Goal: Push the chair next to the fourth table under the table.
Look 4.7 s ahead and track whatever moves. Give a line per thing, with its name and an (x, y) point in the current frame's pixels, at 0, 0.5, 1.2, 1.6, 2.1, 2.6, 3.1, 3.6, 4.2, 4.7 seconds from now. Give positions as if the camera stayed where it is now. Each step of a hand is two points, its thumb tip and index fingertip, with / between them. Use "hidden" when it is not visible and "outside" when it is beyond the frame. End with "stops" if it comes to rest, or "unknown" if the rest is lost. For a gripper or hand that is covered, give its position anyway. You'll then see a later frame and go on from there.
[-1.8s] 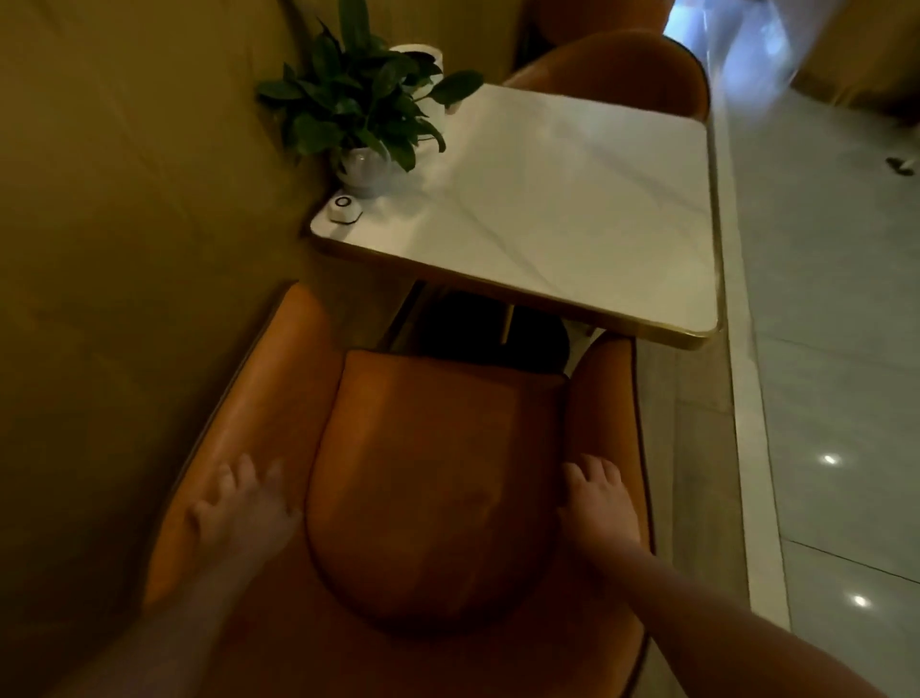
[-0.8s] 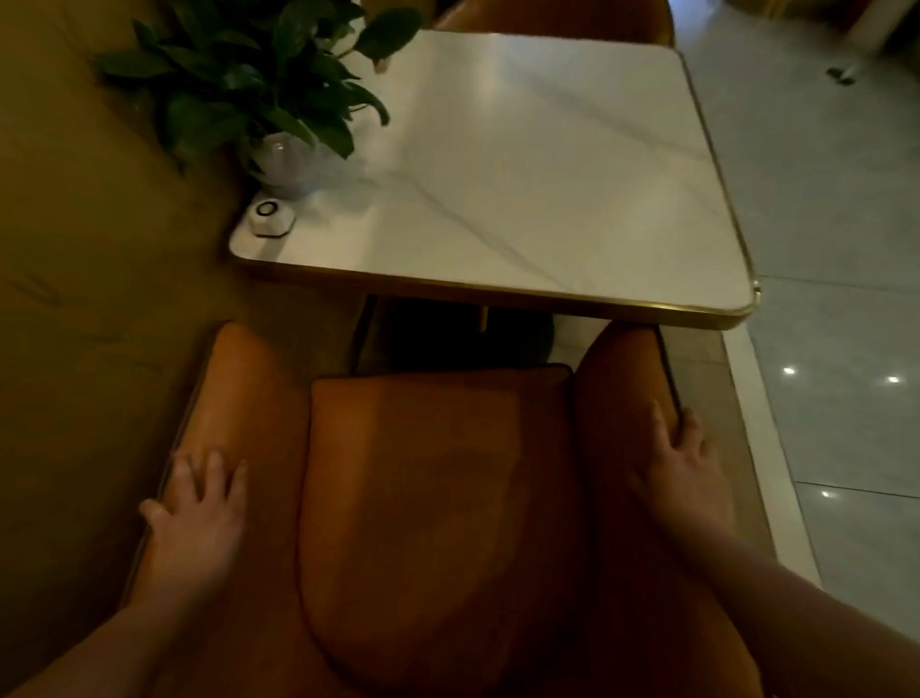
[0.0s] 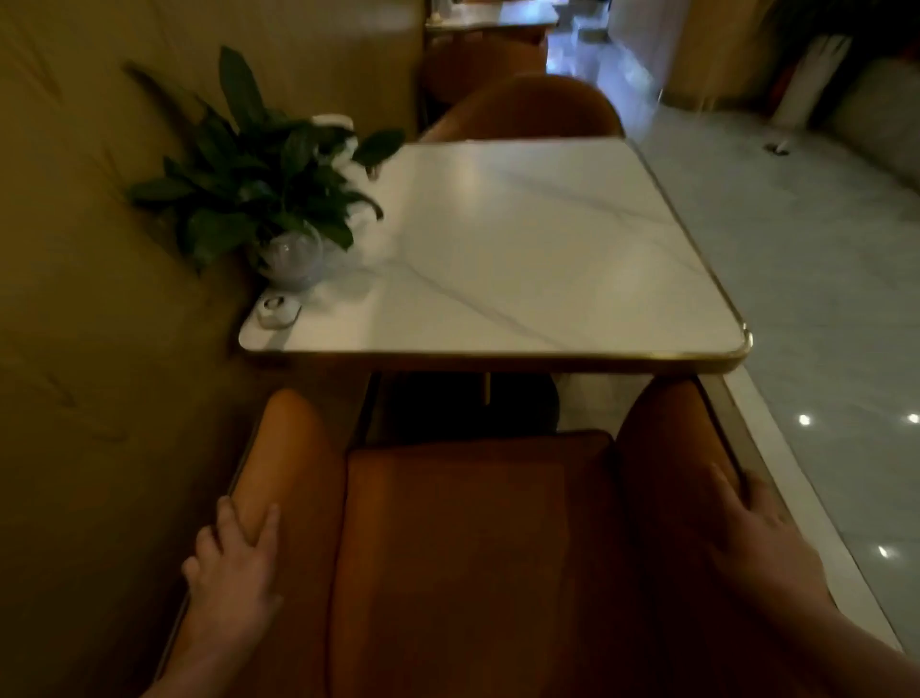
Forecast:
orange leather armchair: (482, 583) (473, 516) (450, 669) outside outside outside (444, 694) (450, 691) (449, 468) (449, 468)
left hand: (273, 605)/(266, 511) (287, 532)/(277, 456) outside/(337, 666) outside outside outside outside outside outside/(333, 695) (414, 573)/(352, 442)
right hand: (686, 534)/(710, 455) (674, 511)/(694, 432) outside/(532, 689) outside outside outside outside outside outside (483, 593)/(501, 510)

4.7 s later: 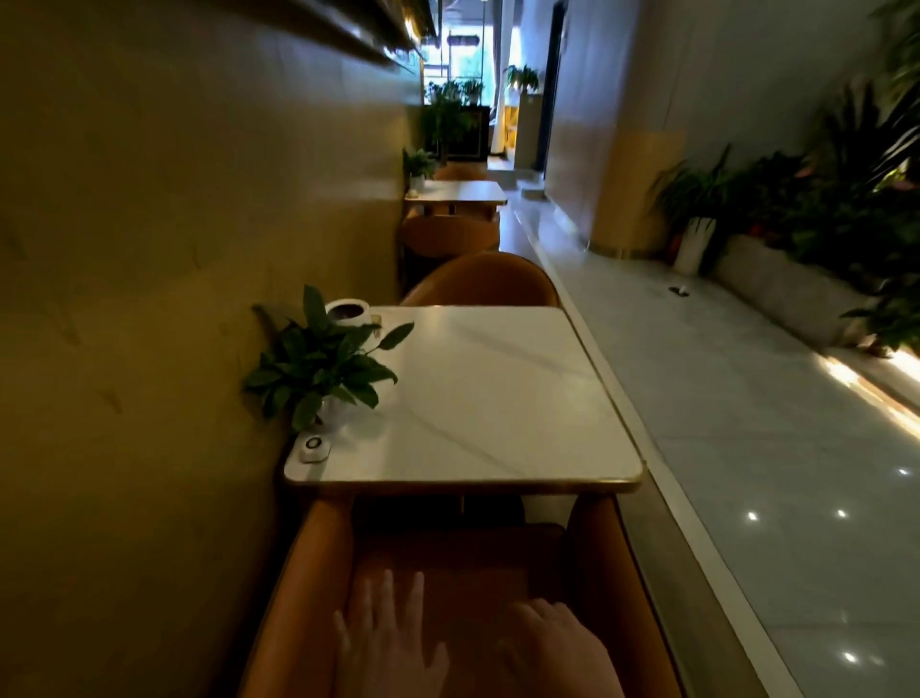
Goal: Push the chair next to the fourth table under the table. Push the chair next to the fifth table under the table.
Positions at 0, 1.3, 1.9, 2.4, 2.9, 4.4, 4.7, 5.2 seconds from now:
left hand: (452, 628)/(415, 551) (600, 419)/(561, 393) (580, 325)/(552, 312) (572, 278)/(550, 271) (546, 253)/(527, 249) (504, 271)/(505, 281) stops
right hand: (491, 633)/(496, 589) (639, 398)/(623, 386) (616, 300)/(606, 295) (600, 254)/(591, 255) (560, 236)/(554, 239) (480, 254)/(471, 260) (485, 248)/(481, 265) (484, 254)/(478, 259)

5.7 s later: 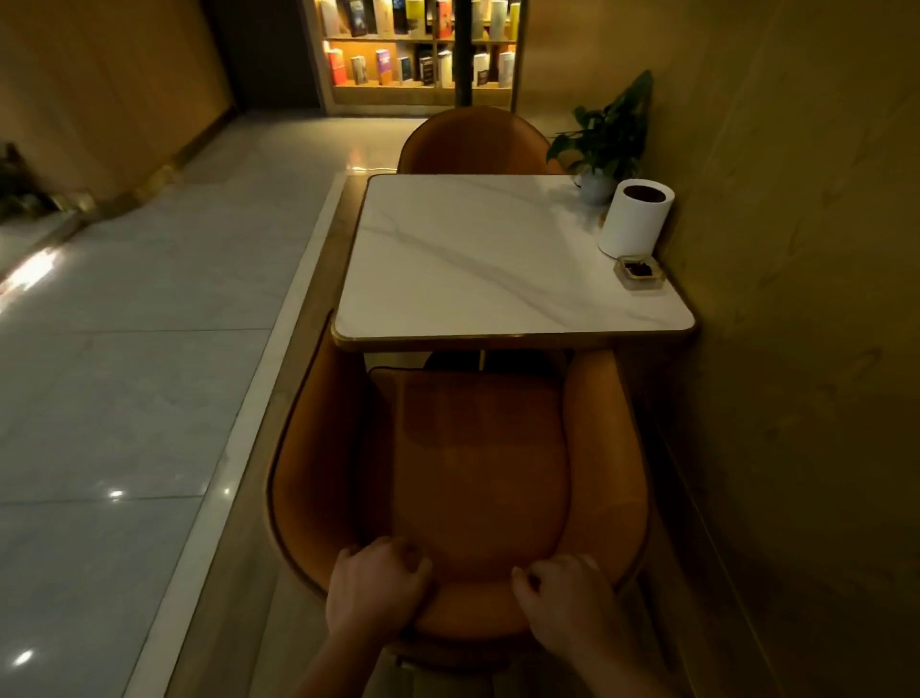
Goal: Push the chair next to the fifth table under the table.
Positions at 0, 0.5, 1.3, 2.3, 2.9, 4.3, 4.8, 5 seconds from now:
orange leather armchair: (467, 486) (459, 501) (501, 541) (528, 522) (535, 509) (549, 512) stops
left hand: (429, 549)/(417, 567) (425, 577)/(411, 606) (476, 638)/(460, 653) (536, 617)/(518, 622) (542, 592)/(524, 600) (543, 588)/(522, 577) (543, 586)/(520, 552) (544, 586)/(521, 558)
right hand: (516, 563)/(534, 592) (526, 576)/(548, 607) (597, 654)/(602, 681) (632, 585)/(648, 622) (643, 568)/(667, 606) (650, 580)/(636, 579) (660, 578)/(635, 552) (670, 587)/(634, 551)

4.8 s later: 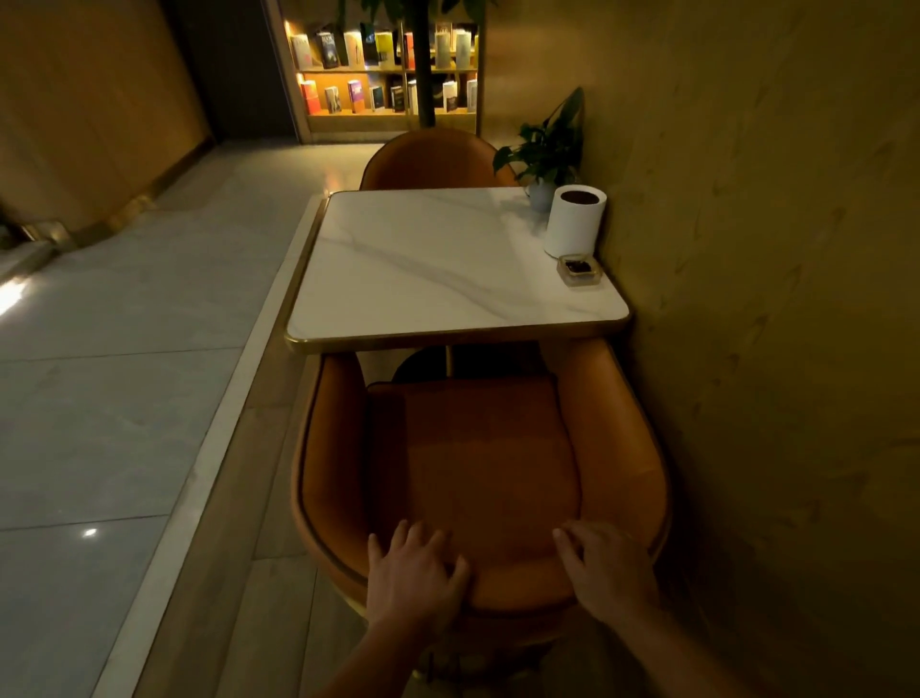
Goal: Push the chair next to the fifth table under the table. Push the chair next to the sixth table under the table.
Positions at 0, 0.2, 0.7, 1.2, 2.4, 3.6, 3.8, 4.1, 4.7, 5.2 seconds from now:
left hand: (464, 547)/(449, 523) (465, 548)/(451, 528) (468, 546)/(455, 532) (462, 519)/(443, 478) (553, 557)/(577, 489) unknown
right hand: (563, 527)/(558, 516) (569, 532)/(557, 515) (557, 521)/(561, 520) (532, 498)/(545, 476) (631, 605)/(670, 588) unknown

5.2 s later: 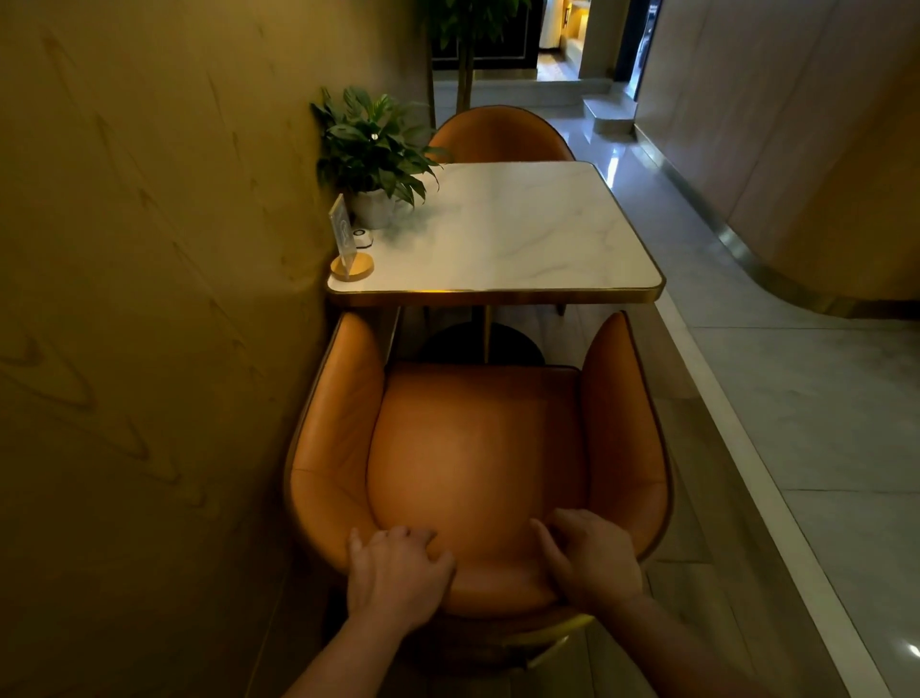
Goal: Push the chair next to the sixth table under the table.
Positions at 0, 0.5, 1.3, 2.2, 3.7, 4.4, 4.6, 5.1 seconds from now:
orange leather armchair: (477, 468) (476, 463) (474, 451) (472, 440) stops
left hand: (447, 542)/(432, 526) (448, 522)/(433, 492) (445, 499)/(432, 474) (443, 478)/(429, 461) (443, 461)/(418, 420) (433, 487)/(410, 462) (436, 482)/(425, 466) (437, 486)/(431, 471)
right hand: (534, 522)/(554, 545) (533, 504)/(543, 512) (527, 483)/(538, 495) (525, 460)/(534, 471) (520, 453)/(528, 443) (493, 480)/(509, 502) (498, 479)/(510, 502) (514, 483)/(527, 505)

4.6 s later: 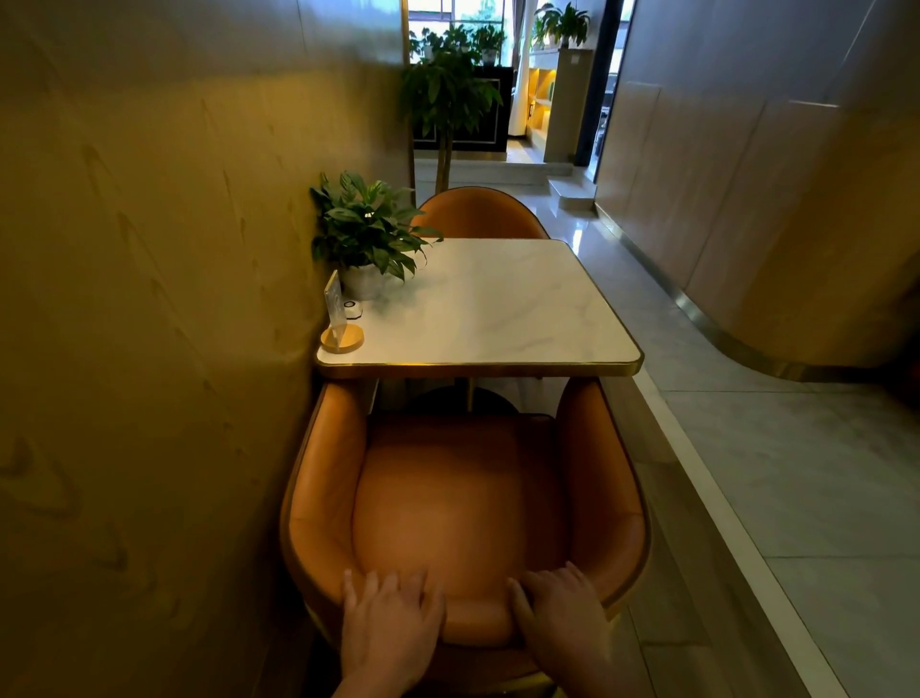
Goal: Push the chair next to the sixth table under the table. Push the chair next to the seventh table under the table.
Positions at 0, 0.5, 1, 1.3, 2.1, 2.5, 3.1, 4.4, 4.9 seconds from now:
left hand: (440, 580)/(425, 559) (443, 585)/(432, 564) (438, 566)/(421, 545) (442, 557)/(421, 521) (610, 433)/(569, 397) (645, 333)/(610, 311) (636, 244)/(611, 234) (533, 180)/(517, 179) (516, 180)/(505, 183)
right hand: (508, 577)/(517, 598) (522, 579)/(535, 601) (506, 559)/(520, 579) (521, 552)/(528, 559) (686, 417)/(683, 426) (703, 326)/(694, 330) (672, 228)/(664, 231) (539, 166)/(532, 169) (509, 171)/(501, 176)

